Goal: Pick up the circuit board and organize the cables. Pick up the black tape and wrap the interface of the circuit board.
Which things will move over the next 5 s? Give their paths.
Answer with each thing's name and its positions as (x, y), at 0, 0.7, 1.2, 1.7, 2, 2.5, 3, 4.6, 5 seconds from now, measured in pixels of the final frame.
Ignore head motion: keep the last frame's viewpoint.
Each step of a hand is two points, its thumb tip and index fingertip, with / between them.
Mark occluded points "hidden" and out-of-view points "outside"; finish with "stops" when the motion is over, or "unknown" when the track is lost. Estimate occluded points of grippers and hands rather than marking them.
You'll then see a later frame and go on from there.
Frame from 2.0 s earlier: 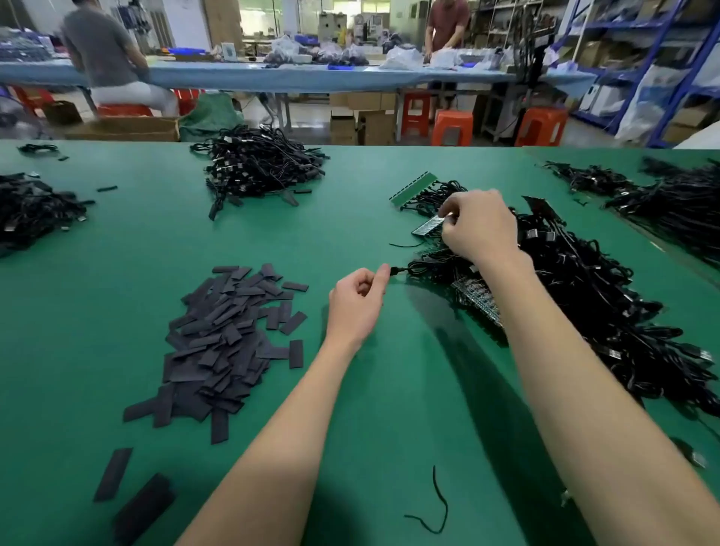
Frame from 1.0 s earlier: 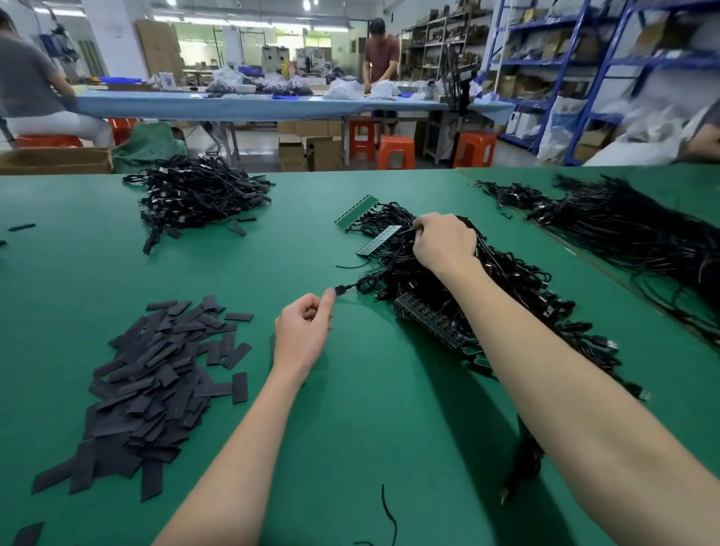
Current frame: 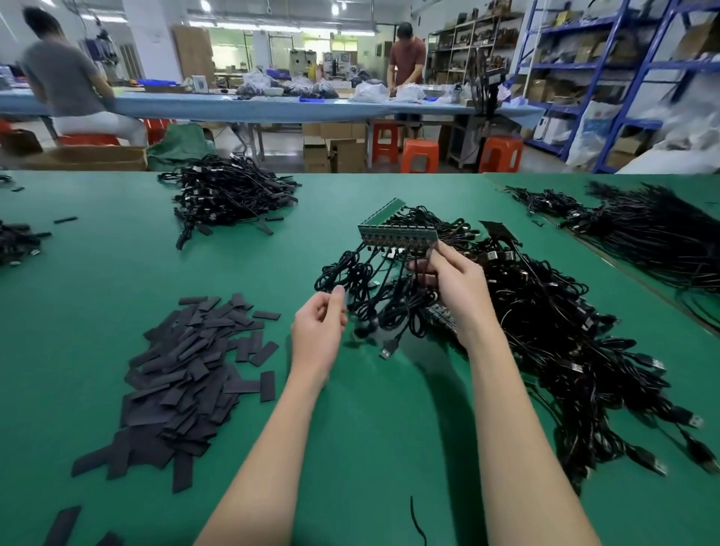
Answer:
green circuit board strip with black USB cables: (385, 281) (369, 295) (372, 300) (344, 367) (354, 379) (358, 385) (350, 386) (311, 418) (311, 418)
black USB cable with small circuit board: hidden hidden hidden hidden hidden (404, 372) (424, 348) hidden hidden
flat black tape sleeve: (264, 353) (264, 353) (264, 353) (264, 353) (264, 353) (264, 353) (264, 353) (244, 350) (282, 270)
left hand: (339, 287)/(343, 317) (361, 292)/(360, 313) (310, 274)/(334, 288) (313, 285)/(332, 302) (347, 267)/(339, 292) (353, 255)/(347, 308) (356, 259)/(358, 297) unknown
right hand: (430, 252)/(425, 239) (404, 263)/(406, 253) (427, 251)/(427, 253) (380, 303)/(382, 292) (360, 307)/(364, 303) (366, 301)/(364, 305) (394, 282)/(393, 284) (268, 349)/(258, 351) (281, 283)/(288, 282)

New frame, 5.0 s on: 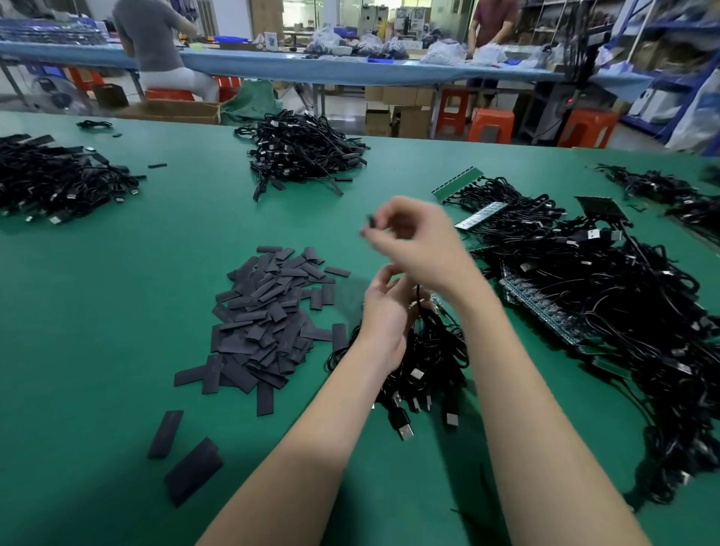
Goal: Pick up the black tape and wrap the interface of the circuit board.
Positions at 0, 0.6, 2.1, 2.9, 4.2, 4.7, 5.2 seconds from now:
black USB cable with small circuit board: hidden (446, 334) (435, 335) (374, 342) (432, 340) (433, 341) (430, 330)
flat black tape sleeve: (371, 223) (453, 250) (455, 262) (436, 261) (441, 261) (429, 260) (418, 240)
right hand: (368, 236)/(378, 235) (456, 242)/(451, 244) (440, 267)/(445, 259) (427, 262)/(426, 258) (432, 259)/(432, 260) (432, 251)/(430, 236) (427, 247)/(430, 235)

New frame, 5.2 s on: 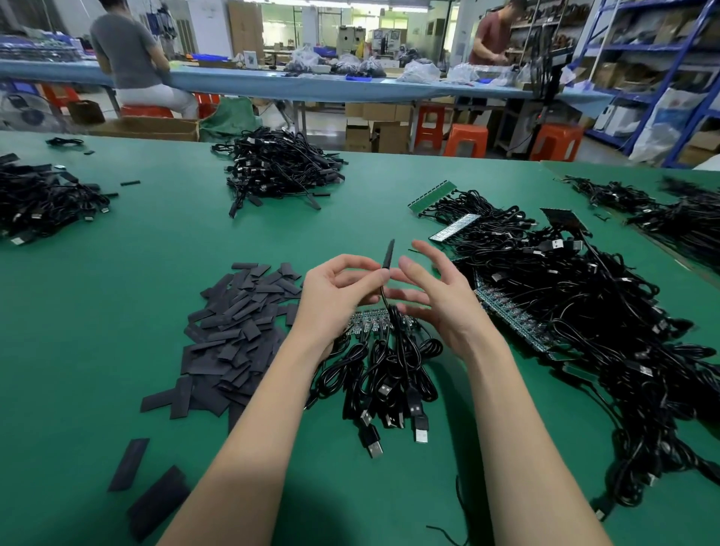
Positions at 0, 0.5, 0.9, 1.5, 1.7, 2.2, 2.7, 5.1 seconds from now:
green circuit board strip with black USB cables: (372, 365) (372, 365) (372, 365) (372, 365) (372, 365) (391, 362) (391, 378) (387, 383)
black USB cable with small circuit board: (402, 343) (395, 295) (383, 267) (347, 232) (343, 229) (336, 232) stops
flat black tape sleeve: (388, 254) (426, 231) (423, 236) (384, 231) stops
flat black tape sleeve: (293, 315) (293, 315) (293, 315) (293, 315) (293, 315) (293, 315) (293, 315) (337, 233)
left hand: (386, 277)/(378, 272) (399, 272)/(397, 280) (377, 268)/(380, 262) (329, 236)/(339, 239) (333, 248)/(339, 244) (382, 286)/(375, 300) (397, 252)/(382, 301) (386, 289)/(379, 279)
right hand: (399, 261)/(403, 248) (397, 265)/(395, 262) (407, 266)/(405, 272) (403, 281)/(400, 286) (399, 283)/(397, 290) (416, 296)/(416, 301) (399, 294)/(401, 294) (339, 235)/(351, 237)

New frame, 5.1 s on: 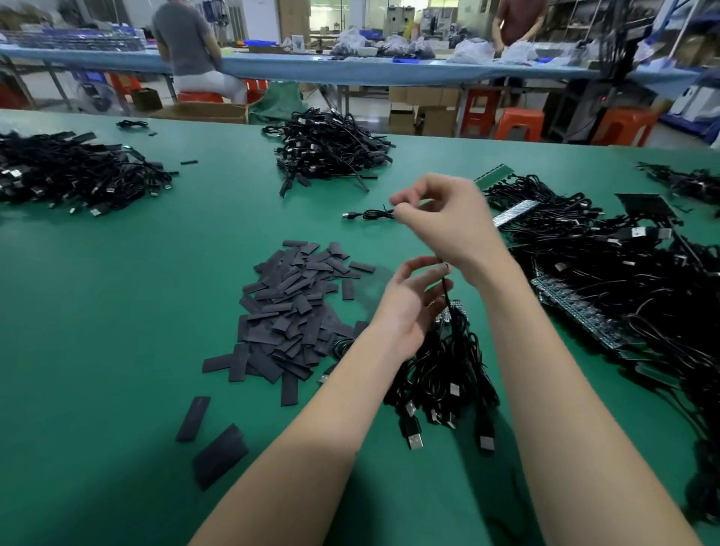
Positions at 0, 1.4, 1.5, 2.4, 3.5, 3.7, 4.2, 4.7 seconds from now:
black USB cable with small circuit board: (462, 343) (455, 347) (455, 347) (452, 345) (450, 347) (447, 348) (456, 350) (456, 349)
flat black tape sleeve: (396, 209) (494, 235) (492, 236) (494, 237) (484, 256) (480, 259) (485, 256) (470, 251)
left hand: (438, 273)/(432, 262) (459, 278)/(456, 274) (460, 278)/(457, 274) (461, 278)/(461, 277) (460, 279)/(457, 276) (458, 282)/(448, 277) (470, 281)/(462, 277) (463, 274)/(456, 273)
right hand: (397, 212)/(410, 214) (500, 229)/(496, 220) (497, 233)/(493, 223) (491, 239)/(491, 229) (482, 261)/(474, 250) (475, 266)/(468, 255) (483, 257)/(475, 252) (473, 251)/(472, 223)

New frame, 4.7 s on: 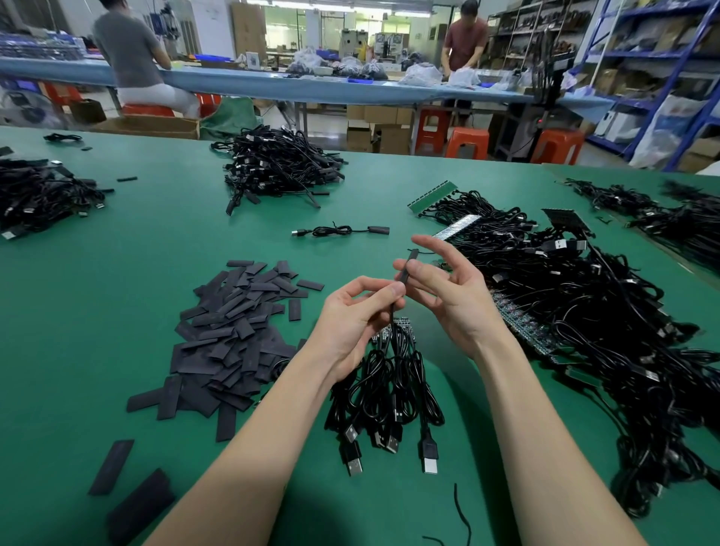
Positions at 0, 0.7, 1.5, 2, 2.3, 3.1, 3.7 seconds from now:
black USB cable with small circuit board: (395, 366) (395, 361) (356, 257) (349, 234) (329, 235) stops
black USB cable with small circuit board: hidden hidden hidden hidden hidden (419, 393) (429, 370)
flat black tape sleeve: (408, 267) (409, 271) (390, 195) (375, 226) stops
left hand: (404, 290)/(397, 288) (403, 292)/(394, 290) (372, 248)/(378, 234) (331, 229)/(344, 229) (365, 248)/(358, 241) (390, 258)/(380, 308) (404, 255)/(412, 303)
right hand: (411, 266)/(412, 239) (413, 265)/(409, 249) (411, 271)/(410, 275) (399, 282)/(396, 288) (400, 294)/(399, 300) (397, 313)/(396, 306) (425, 289)/(423, 276)

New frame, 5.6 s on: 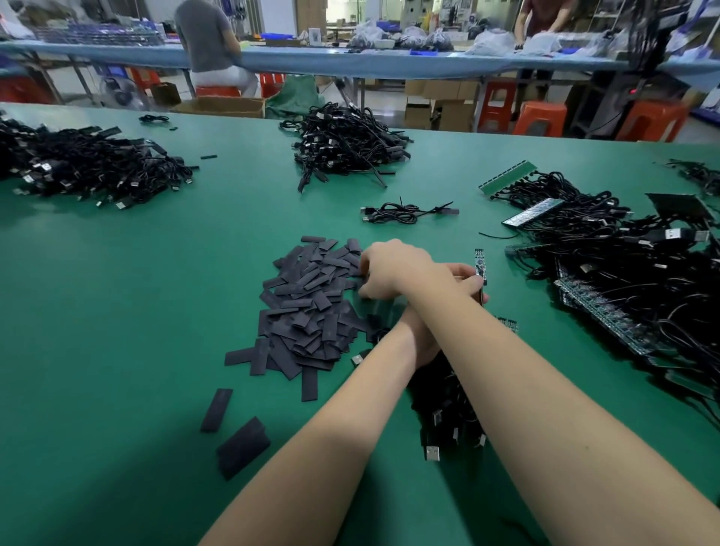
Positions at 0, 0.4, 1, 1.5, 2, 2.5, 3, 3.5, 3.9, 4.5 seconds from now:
flat black tape sleeve: (362, 286) (367, 289) (416, 223) (497, 258) (518, 239) (518, 247) (530, 265) (514, 271) (515, 264) (519, 267)
right hand: (365, 286)/(366, 272) (366, 294)/(369, 276) (412, 227)/(405, 213) (483, 261)/(483, 248) (513, 237)/(510, 229) (507, 249)/(507, 241) (525, 270)/(519, 256) (508, 277)/(501, 265) (509, 264)/(504, 260) (512, 272)/(503, 262)

